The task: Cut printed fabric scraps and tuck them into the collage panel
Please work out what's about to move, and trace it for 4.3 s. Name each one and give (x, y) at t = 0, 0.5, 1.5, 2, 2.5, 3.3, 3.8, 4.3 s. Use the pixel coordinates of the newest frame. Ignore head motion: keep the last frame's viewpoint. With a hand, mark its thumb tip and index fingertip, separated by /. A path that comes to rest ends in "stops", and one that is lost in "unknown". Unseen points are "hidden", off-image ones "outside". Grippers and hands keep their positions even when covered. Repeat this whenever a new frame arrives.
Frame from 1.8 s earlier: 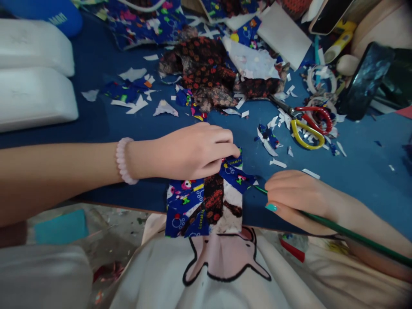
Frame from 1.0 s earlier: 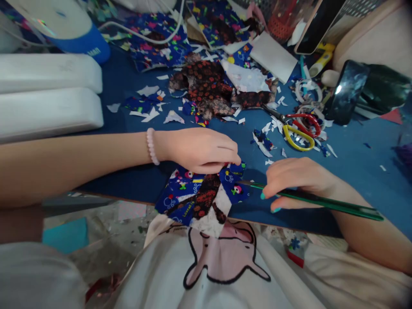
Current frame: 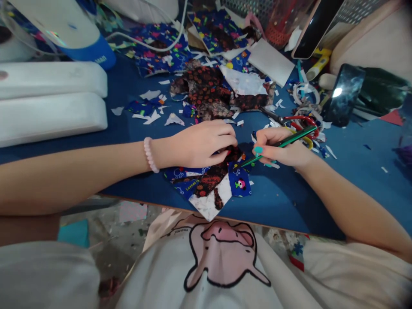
blue patterned fabric collage panel: (209, 179) (201, 179) (198, 180) (197, 180) (196, 180) (197, 178) (194, 174) (194, 174)
green craft knife: (278, 146) (277, 155) (273, 157) (273, 159) (275, 160) (278, 171) (267, 154) hidden
left hand: (229, 150)/(233, 148) (225, 156)/(234, 160) (224, 158)/(231, 166) (224, 158)/(230, 165) (224, 159)/(231, 165) (223, 152)/(231, 157) (227, 254)/(236, 230) (218, 181)/(203, 186)
right hand: (251, 151)/(266, 156) (250, 162)/(261, 169) (250, 164)/(256, 172) (243, 165)/(254, 173) (244, 167)/(256, 176) (271, 166)/(256, 177) (256, 160)/(256, 154) (246, 168)/(243, 174)

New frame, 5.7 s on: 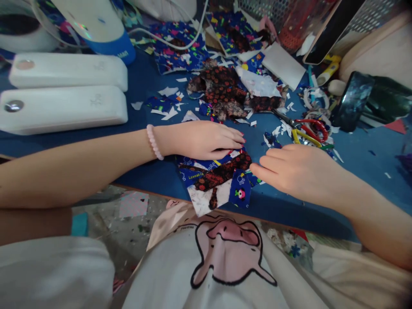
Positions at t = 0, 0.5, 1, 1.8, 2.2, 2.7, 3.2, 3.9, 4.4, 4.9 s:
blue patterned fabric collage panel: (214, 175) (214, 175) (214, 174) (213, 175) (211, 173) (210, 174) (210, 173) (214, 180) (213, 163) (212, 162)
green craft knife: hidden hidden hidden (252, 168) (253, 169) (252, 173) (248, 172) (254, 174) (298, 175) (292, 172)
left hand: (231, 153)/(243, 153) (231, 153)/(243, 153) (231, 153)/(241, 152) (231, 153)/(241, 152) (230, 154)/(242, 153) (231, 154)/(242, 155) (231, 155)/(242, 155) (236, 177)/(232, 171) (234, 187)/(224, 192) (230, 182)/(221, 191)
right hand: (265, 165)/(262, 172) (265, 164)/(264, 171) (266, 161)/(264, 168) (264, 161)/(263, 165) (267, 162)/(263, 166) (266, 168)/(263, 170) (263, 166)/(259, 170) (269, 169)/(264, 172) (265, 185)/(257, 180) (265, 181)/(254, 175)

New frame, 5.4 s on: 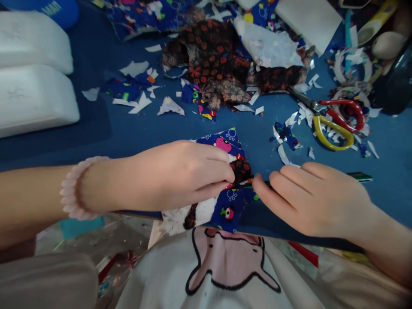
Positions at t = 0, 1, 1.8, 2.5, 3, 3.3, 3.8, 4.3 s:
blue patterned fabric collage panel: (207, 185) (204, 189) (201, 189) (202, 189) (203, 190) (202, 189) (200, 191) (199, 189)
green craft knife: (306, 181) (314, 169) (250, 183) (245, 184) hidden hidden hidden (249, 185)
right hand: (270, 187)/(257, 180) (270, 178)/(263, 178) (266, 176)/(267, 179) (264, 177)/(257, 176) (260, 179)/(251, 178) (265, 179)/(253, 177) (264, 181)/(255, 178) (268, 175)/(256, 175)

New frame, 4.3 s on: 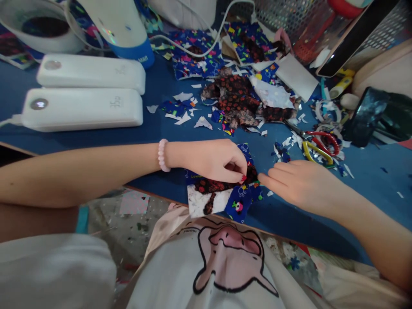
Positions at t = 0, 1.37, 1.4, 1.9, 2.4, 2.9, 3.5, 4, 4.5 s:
blue patterned fabric collage panel: (219, 184) (221, 186) (221, 186) (221, 187) (212, 184) (223, 175) (225, 186) (226, 201) (224, 200)
green craft knife: (257, 183) (330, 212) (330, 212) (330, 212) (330, 212) (326, 178) (320, 177) stops
scissors with red and yellow handles: (312, 141) (312, 142) (312, 141) (352, 158) (328, 207) (338, 187) (281, 208) (274, 211) (268, 213)
left hand: (242, 179)/(238, 186) (240, 186)/(237, 186) (241, 186)/(237, 186) (241, 186)/(236, 187) (234, 170)/(244, 167) (218, 162)/(207, 144) (233, 162)/(225, 163) (233, 176)/(228, 175) (230, 179)/(225, 179)
right hand: (270, 177)/(261, 179) (317, 154)/(315, 145) (315, 153)/(315, 143) (342, 160)/(347, 155) (323, 209)/(324, 203) (325, 189)/(334, 185) (279, 209)/(281, 194) (277, 217)/(274, 200) (274, 219)/(269, 203)

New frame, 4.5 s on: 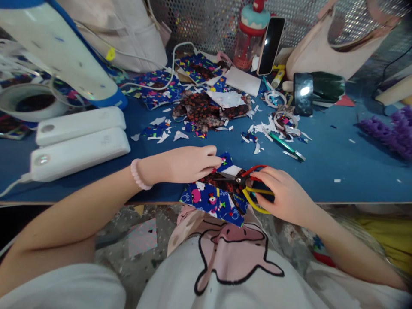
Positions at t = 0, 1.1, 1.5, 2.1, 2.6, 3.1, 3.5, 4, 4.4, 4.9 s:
scissors with red and yellow handles: (246, 183) (242, 180) (242, 180) (241, 180) stops
right hand: (257, 189)/(250, 178) (257, 187)/(247, 177) (259, 186)/(250, 177) (251, 186)/(248, 181) (248, 183)/(247, 180) stops

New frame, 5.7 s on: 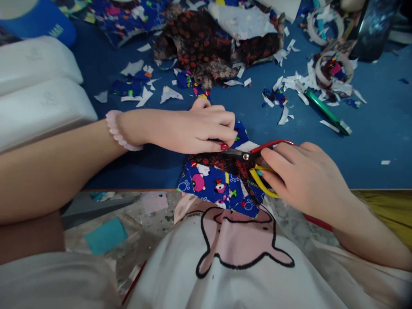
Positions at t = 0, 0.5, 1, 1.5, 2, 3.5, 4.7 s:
blue patterned fabric collage panel: (222, 171) (221, 172) (217, 173) (228, 172) (224, 174) (217, 176) (216, 177)
scissors with red and yellow handles: (254, 160) (252, 161) (249, 162) (256, 154) (252, 159) (244, 162) (243, 164)
right hand: (264, 165)/(261, 161) (263, 166)/(262, 160) (258, 167)/(258, 159) (267, 159)/(264, 151) (262, 164)/(261, 158) (254, 166)/(253, 160) (253, 171)/(254, 165)

